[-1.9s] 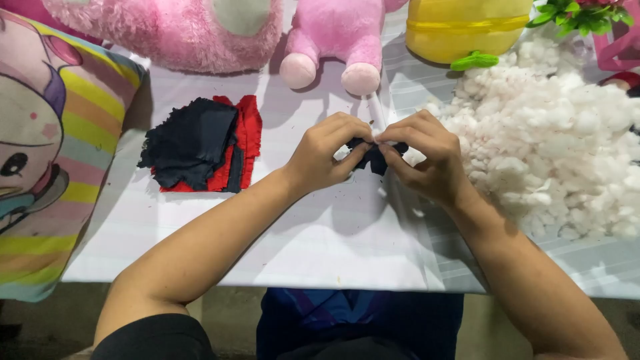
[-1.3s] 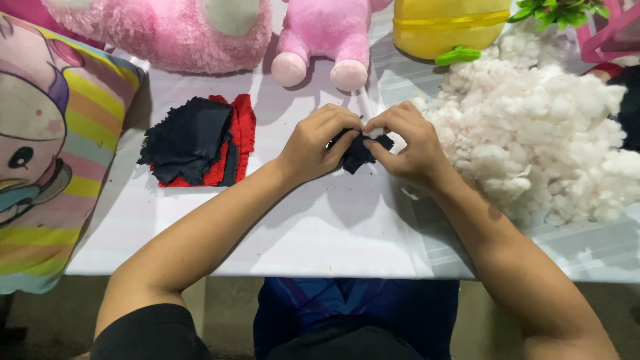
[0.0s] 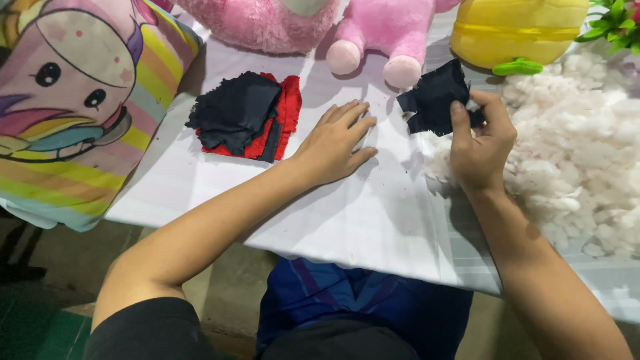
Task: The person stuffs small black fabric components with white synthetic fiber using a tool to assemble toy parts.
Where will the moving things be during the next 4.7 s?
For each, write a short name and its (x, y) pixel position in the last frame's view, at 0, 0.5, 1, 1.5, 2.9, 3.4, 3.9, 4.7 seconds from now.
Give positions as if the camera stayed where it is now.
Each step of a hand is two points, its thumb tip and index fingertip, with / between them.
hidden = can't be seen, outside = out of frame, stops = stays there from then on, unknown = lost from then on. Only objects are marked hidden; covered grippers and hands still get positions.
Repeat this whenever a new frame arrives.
small black fabric pouch: (440, 98) (446, 84) (455, 71) (469, 150) (475, 173) (522, 197) (485, 252) (479, 265)
left hand: (373, 150)/(377, 119) (397, 138)/(396, 110) (395, 125)/(399, 116) (410, 130)/(399, 119) (431, 179)/(419, 133) (425, 210)/(418, 204) (426, 236)/(448, 200) (437, 235)/(442, 218)
right hand: (460, 103)/(460, 96) (468, 97)/(474, 86) (479, 77)/(485, 65) (499, 160)/(501, 145) (500, 182)/(500, 170) (550, 207)/(557, 193) (505, 229)/(480, 216) (462, 217)/(466, 236)

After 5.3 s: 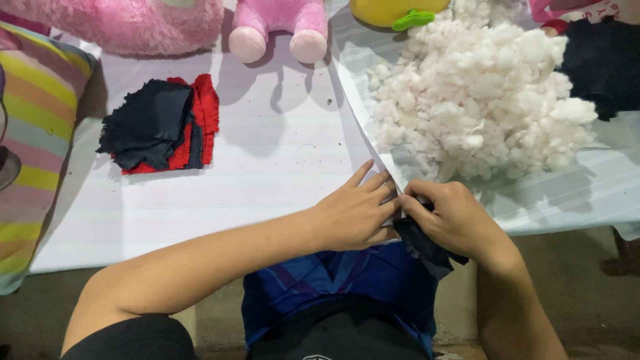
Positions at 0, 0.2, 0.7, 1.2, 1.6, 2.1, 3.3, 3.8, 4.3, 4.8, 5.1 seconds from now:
small black fabric pouch: (425, 240) (419, 244) (404, 147) (358, 132) (345, 123) (336, 128) (334, 134) (335, 125) stops
left hand: (392, 230)/(395, 200) (382, 187)/(373, 185) (362, 138)/(364, 106) (353, 140)/(343, 81) (336, 124)/(348, 90) (335, 124)/(346, 107) (345, 129)/(343, 112) (339, 123)/(333, 115) (340, 119)/(330, 116) (336, 114)/(328, 110) (337, 119)/(332, 114)
right hand: (401, 195)/(410, 213) (395, 208)/(403, 225) (409, 81)/(408, 97) (358, 87)/(372, 113) (364, 101)/(351, 96) (355, 107)/(362, 103) (353, 124)/(340, 121) (348, 138)/(365, 140) (351, 161)/(360, 147) (358, 132)/(358, 131) (374, 98)/(368, 95)

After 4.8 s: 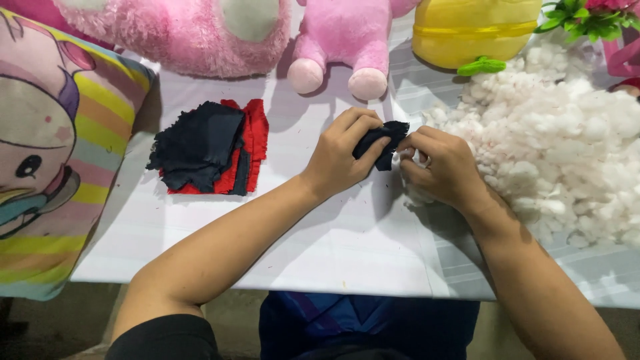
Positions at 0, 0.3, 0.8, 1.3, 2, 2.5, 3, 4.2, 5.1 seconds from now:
small black fabric pouch: (380, 141) (380, 145) (380, 150) (382, 149) (384, 156) stops
left hand: (388, 135)/(381, 131) (387, 140)/(382, 135) (390, 147)/(389, 136) (391, 151)/(393, 135) (393, 151)/(392, 142) (394, 151)/(382, 149) (394, 151)/(384, 149) (390, 143)/(390, 139) (388, 158)/(397, 147)
right hand: (402, 155)/(403, 153) (421, 124)/(416, 121) (401, 132)/(406, 127) (396, 143)/(391, 143) (396, 151)/(392, 145) (398, 145)/(393, 143) (400, 144)/(396, 143) (394, 154)/(392, 145) (394, 155)/(396, 152)

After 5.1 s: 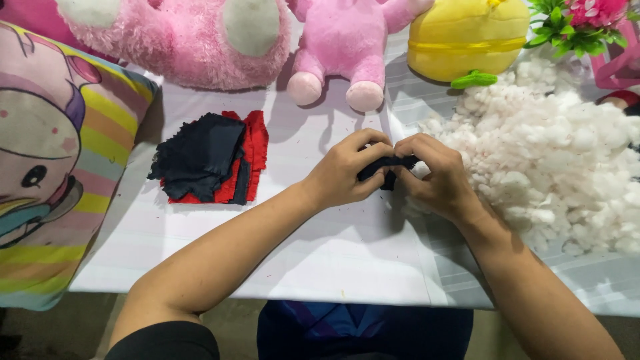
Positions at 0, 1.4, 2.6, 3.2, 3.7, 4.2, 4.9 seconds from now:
small black fabric pouch: (385, 168) (374, 150) (378, 149) (379, 160) (378, 159) (380, 161) (383, 173)
left hand: (385, 166)/(394, 156) (380, 144)/(369, 144) (374, 144)/(391, 145) (388, 156)/(390, 144) (385, 155)/(387, 140) (384, 157)/(391, 141) (383, 147)/(394, 147)
right hand: (391, 163)/(394, 160) (399, 176)/(393, 171) (413, 136)/(412, 134) (395, 143)/(404, 145) (400, 150)/(390, 150) (396, 152)/(393, 148) (388, 167)/(392, 158)

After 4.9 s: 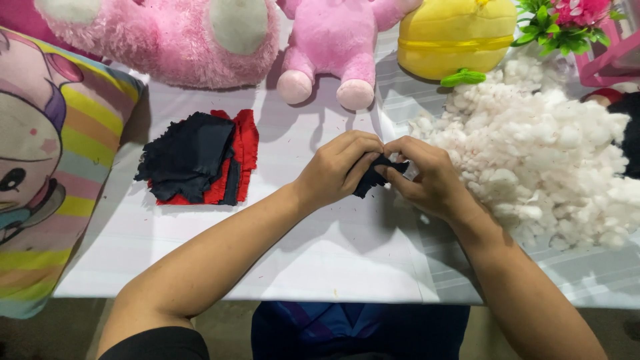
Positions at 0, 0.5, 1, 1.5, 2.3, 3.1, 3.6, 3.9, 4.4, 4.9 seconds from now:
small black fabric pouch: (375, 174) (374, 182) (372, 183) (372, 181) (372, 182) (371, 153) (362, 148) (362, 151) (361, 162) (366, 172)
left hand: (374, 148)/(385, 148) (375, 152)/(385, 151) (375, 153)/(386, 153) (374, 150)/(382, 151) (373, 151)/(384, 151) (367, 139)/(368, 133) (352, 127)/(353, 124) (352, 126)/(353, 130) (361, 131)/(356, 142) (368, 145)/(366, 150)
right hand: (380, 168)/(383, 159) (375, 177)/(382, 177) (372, 178)/(379, 184) (374, 174)/(378, 173) (366, 186)/(369, 169) (403, 145)/(398, 136) (380, 165)/(381, 159) (413, 140)/(400, 133) (395, 185)/(384, 168) (395, 143)/(396, 140)

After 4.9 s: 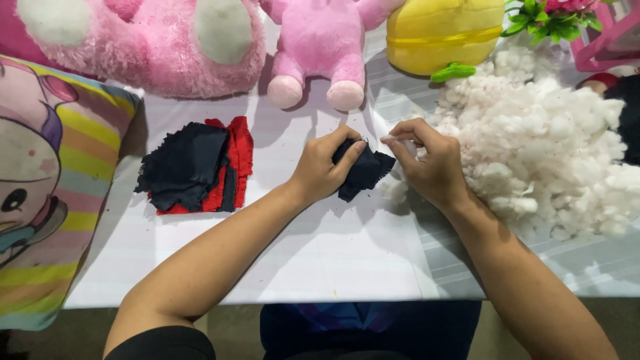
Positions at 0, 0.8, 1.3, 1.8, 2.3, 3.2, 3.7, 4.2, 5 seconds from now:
small black fabric pouch: (362, 168) (361, 176) (358, 181) (358, 184) (357, 183) (357, 183) (359, 184) (360, 184) (358, 172)
small tuft of white fiber: (386, 139) (374, 149) (373, 153) (379, 149) (376, 151) (376, 159) (373, 149) (376, 150) (383, 154)
left hand: (362, 141)/(361, 146) (367, 150)/(370, 146) (368, 153)/(374, 145) (372, 154)/(380, 139) (365, 153)/(368, 149) (368, 155)/(372, 147) (368, 159)/(378, 133) (367, 153)/(378, 129) (362, 138)/(362, 132)
right hand: (389, 138)/(391, 135) (381, 151)/(379, 143) (380, 151)/(390, 150) (380, 151)/(390, 147) (382, 144)/(384, 142) (378, 147)/(375, 154) (371, 153)/(377, 151) (378, 148)/(381, 151) (385, 151)/(389, 146)

